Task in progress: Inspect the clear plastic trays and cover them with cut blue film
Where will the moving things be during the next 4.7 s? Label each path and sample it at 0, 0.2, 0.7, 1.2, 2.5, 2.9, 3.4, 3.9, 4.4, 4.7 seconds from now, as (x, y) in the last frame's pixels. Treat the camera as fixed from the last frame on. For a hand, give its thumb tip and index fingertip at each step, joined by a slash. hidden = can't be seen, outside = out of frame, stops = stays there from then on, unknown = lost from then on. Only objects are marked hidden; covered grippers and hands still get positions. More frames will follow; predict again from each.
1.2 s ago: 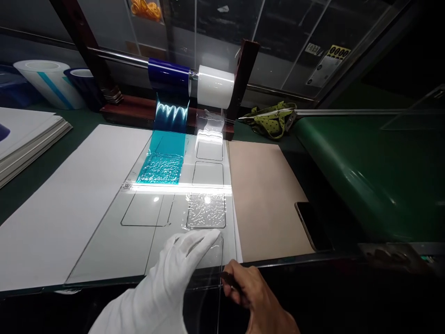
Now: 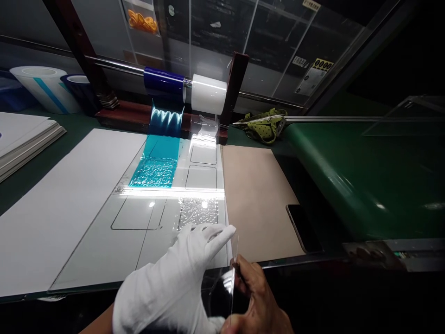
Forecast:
clear plastic tray: (221, 278) (221, 278) (205, 255) (203, 248) (204, 242) (205, 294) (208, 300) (197, 288) (188, 239) (186, 234)
slim craft knife: (234, 269) (234, 270) (270, 242) (272, 219) stops
left hand: (221, 329)/(232, 230) (218, 322)/(233, 229) (214, 280)/(221, 213) (214, 272)/(219, 218) (214, 277)/(196, 209) (165, 264)/(234, 292) (166, 264)/(239, 299) (150, 251)/(227, 286) (205, 238)/(157, 200) (204, 224)/(162, 193)
right hand: outside/(227, 279) outside/(226, 267) (249, 251)/(257, 245) (254, 246)/(246, 241) (290, 292)/(289, 283) (227, 258)/(219, 256) (202, 258)/(205, 266) (307, 236)/(309, 219) (191, 282)/(221, 234) (186, 269)/(209, 223)

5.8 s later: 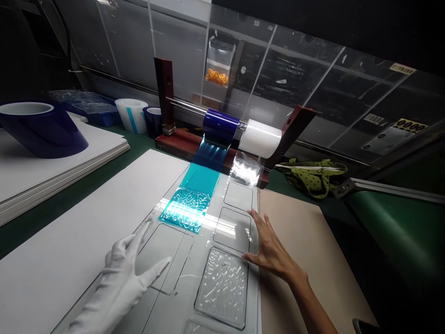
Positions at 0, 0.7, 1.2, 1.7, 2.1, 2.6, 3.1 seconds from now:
slim craft knife: outside outside outside outside outside outside (288, 319)
blue film roll with trailing sheet: (221, 125) (220, 127) (214, 127) (204, 128) (206, 132) (219, 128) (219, 128)

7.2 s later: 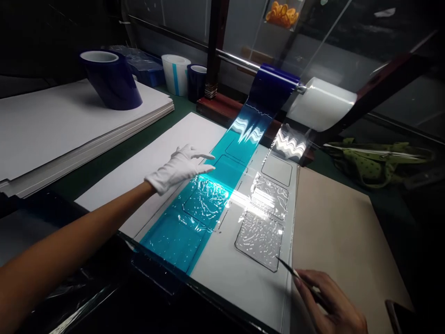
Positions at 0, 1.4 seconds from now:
left hand: (214, 170)/(215, 161) (240, 211)/(238, 211)

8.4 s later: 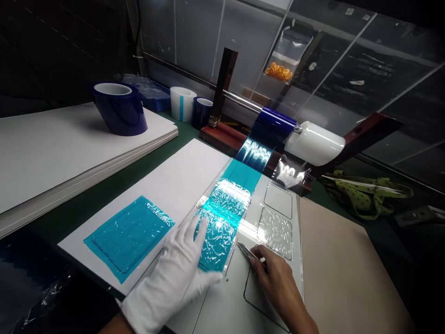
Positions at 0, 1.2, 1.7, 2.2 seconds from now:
clear plastic tray: (212, 241) (164, 270) (132, 235) (131, 241)
slim craft knife: (253, 257) hidden hidden (287, 288)
left hand: (218, 267)/(207, 219) (143, 235)/(140, 228) (127, 208)/(125, 210) (164, 214)/(158, 189)

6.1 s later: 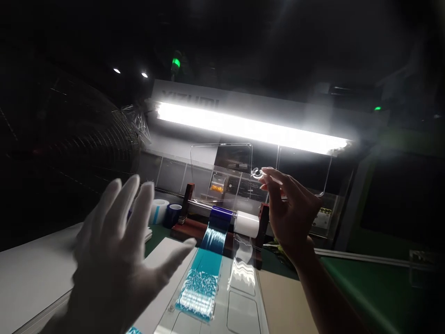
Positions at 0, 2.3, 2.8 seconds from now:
joined pair of clear plastic trays: (259, 173) outside outside
right hand: (266, 179)/(260, 172) outside/(310, 320) outside/(300, 312)

